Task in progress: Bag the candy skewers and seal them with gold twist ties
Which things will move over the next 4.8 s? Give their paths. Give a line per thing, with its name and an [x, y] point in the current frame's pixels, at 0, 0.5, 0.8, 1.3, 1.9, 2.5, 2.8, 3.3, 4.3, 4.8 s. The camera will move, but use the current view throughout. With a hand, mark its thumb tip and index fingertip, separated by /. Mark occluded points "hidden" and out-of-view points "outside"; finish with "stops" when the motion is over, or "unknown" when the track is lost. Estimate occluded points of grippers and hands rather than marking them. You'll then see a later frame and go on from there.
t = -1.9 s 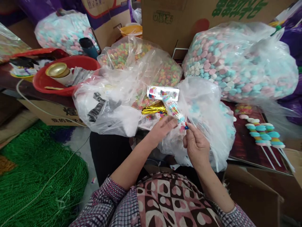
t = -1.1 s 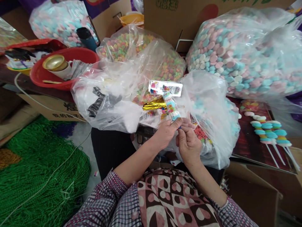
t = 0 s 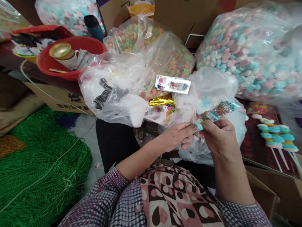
candy skewer in printed wrapper: [211, 117] [154, 86] [145, 85] [145, 86] [147, 87] [155, 88] [167, 95] [169, 95] [175, 98] [178, 93]
gold twist tie: hidden hidden hidden hidden [164, 97] [167, 107] [166, 108] [167, 109] [170, 111] [173, 111]
left hand: [203, 124]/[197, 135] [153, 96]/[155, 104] [146, 95]/[149, 102] [150, 97]/[150, 103] [152, 100]/[150, 102] [158, 102]/[158, 103] [165, 108]/[162, 110] [165, 105]/[163, 112] [170, 104]/[170, 115] [174, 108]/[174, 107]
right hand: [202, 120]/[204, 116] [168, 99]/[165, 100] [162, 100]/[160, 102] [165, 97]/[163, 100] [169, 97]/[170, 100] [171, 108]/[170, 110] [170, 110]/[168, 111] [170, 111]/[168, 112] [173, 111]/[172, 113] [174, 111]/[174, 114]

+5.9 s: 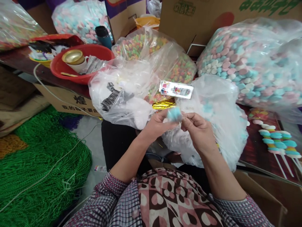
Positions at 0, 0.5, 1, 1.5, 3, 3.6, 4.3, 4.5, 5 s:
candy skewer in printed wrapper: [174, 115] [249, 168] hidden hidden hidden hidden hidden hidden hidden
pastel candy skewer: [289, 144] [289, 144] [289, 144] [289, 144] [289, 144] [284, 141] [238, 130] [235, 133] [234, 141]
clear printed candy wrapper: hidden hidden hidden [170, 112] [192, 119] [191, 119] [199, 125] [201, 127] [202, 131]
left hand: [180, 120]/[183, 117] [184, 128]/[192, 128] [162, 111]/[160, 110] [167, 107]/[165, 109] [187, 116]/[180, 123] [183, 115]/[179, 120] [183, 122]/[182, 129] [187, 124]/[186, 129] [190, 126]/[191, 129]
right hand: [181, 118]/[180, 119] [251, 149]/[250, 151] [262, 197]/[257, 195] [211, 138]/[205, 136] [265, 134]/[256, 131] [299, 161]/[290, 158] [263, 147]/[266, 143] [261, 148]/[262, 144] [262, 153]/[263, 149]

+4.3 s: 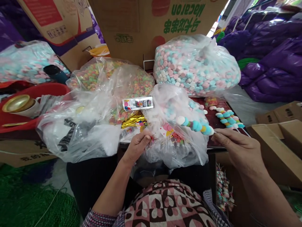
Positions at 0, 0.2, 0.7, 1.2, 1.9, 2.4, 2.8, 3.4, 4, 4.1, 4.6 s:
pastel candy skewer: [194, 125] [192, 129] [193, 137] [192, 140] [192, 144] [190, 145] [190, 140] [191, 136] [189, 138] [189, 139] [186, 143]
clear printed candy wrapper: [164, 132] [164, 134] [165, 138] [165, 139] [166, 143] [165, 140] [163, 138] [162, 137] [162, 138] [163, 138] [165, 143]
left hand: [147, 136]/[153, 140] [150, 137]/[154, 140] [153, 137]/[157, 139] [153, 138]/[157, 138] [155, 139]/[158, 138] [154, 138]/[156, 138] [151, 138]/[154, 139] [150, 137]/[154, 139] [151, 136]/[154, 139] [152, 137]/[155, 140] [155, 139]/[155, 143]
right hand: [213, 135]/[214, 130] [211, 137]/[211, 133] [214, 140]/[212, 137] [213, 145]/[210, 142] [211, 148]/[208, 146] [211, 149]/[207, 154] [210, 145]/[207, 147] [211, 146]/[207, 140] [209, 146]/[206, 141] [209, 146]/[205, 142] [207, 145]/[204, 144]

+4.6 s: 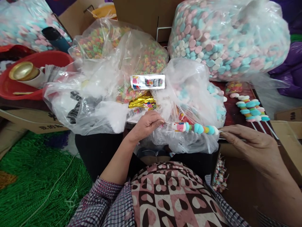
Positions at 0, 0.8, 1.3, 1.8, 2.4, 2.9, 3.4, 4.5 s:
pastel candy skewer: [198, 129] [192, 129] [187, 128] [174, 124] [153, 114] [153, 108] [155, 112] [147, 112]
clear printed candy wrapper: [174, 126] [173, 124] [173, 124] [154, 113] [130, 96] [135, 96] [143, 96] [134, 103]
left hand: [164, 121]/[162, 125] [165, 121]/[163, 121] [166, 120]/[165, 121] [141, 105]/[113, 64] [143, 96]/[148, 95] [148, 102]/[151, 95] [157, 104]/[163, 106] [149, 101]/[153, 111]
right hand: [222, 133]/[218, 132] [212, 133]/[211, 134] [205, 136]/[203, 137] [182, 132]/[178, 135] [165, 127]/[162, 132] [166, 128]/[164, 125] [165, 127]/[162, 133] [164, 127]/[164, 131]

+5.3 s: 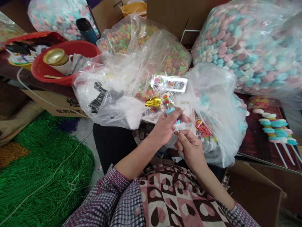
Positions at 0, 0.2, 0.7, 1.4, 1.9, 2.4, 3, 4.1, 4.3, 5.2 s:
pastel candy skewer: [171, 112] [169, 109] [165, 112] [171, 109] [172, 103] [181, 104] [183, 106] [195, 110] [188, 108] [183, 104]
clear printed candy wrapper: [165, 98] [163, 98] [160, 104] [167, 99] [168, 95] [181, 97] [185, 96] [203, 104] [192, 102] [185, 98]
left hand: [183, 107]/[183, 116] [185, 110]/[185, 119] [174, 102]/[175, 97] [175, 103]/[180, 109] [181, 116]/[184, 111] [185, 123]/[188, 118] [187, 121]/[185, 118] [186, 115]/[186, 111] unknown
right hand: [178, 132]/[175, 135] [179, 132]/[174, 131] [178, 136]/[176, 131] [180, 131]/[174, 135] [190, 125]/[185, 124] [185, 116]/[183, 115] [186, 115]/[185, 117] [185, 122]/[187, 126] [188, 119]/[189, 121] [184, 117]/[185, 119]

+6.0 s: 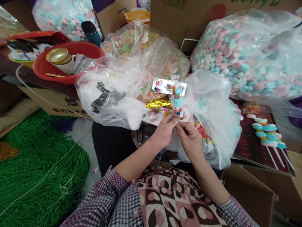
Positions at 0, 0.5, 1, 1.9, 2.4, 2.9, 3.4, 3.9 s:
pastel candy skewer: [177, 101] [166, 113] [174, 117] [175, 119] [182, 116] [185, 114] [187, 115] [191, 120]
clear printed candy wrapper: [177, 93] [163, 105] [170, 110] [173, 113] [182, 113] [187, 110] [190, 111] [196, 116]
left hand: [183, 115]/[183, 115] [169, 102]/[171, 103] [180, 111]/[181, 112] [182, 120]/[183, 115] [187, 125]/[189, 116] [185, 121]/[185, 123] [182, 126]/[183, 120] [182, 124]/[186, 125]
right hand: [176, 126]/[175, 124] [177, 135]/[174, 133] [181, 129]/[176, 128] [183, 126]/[179, 127] [187, 126]/[184, 127] [186, 127]/[184, 128] [182, 132]/[178, 135] [198, 120]/[193, 116]

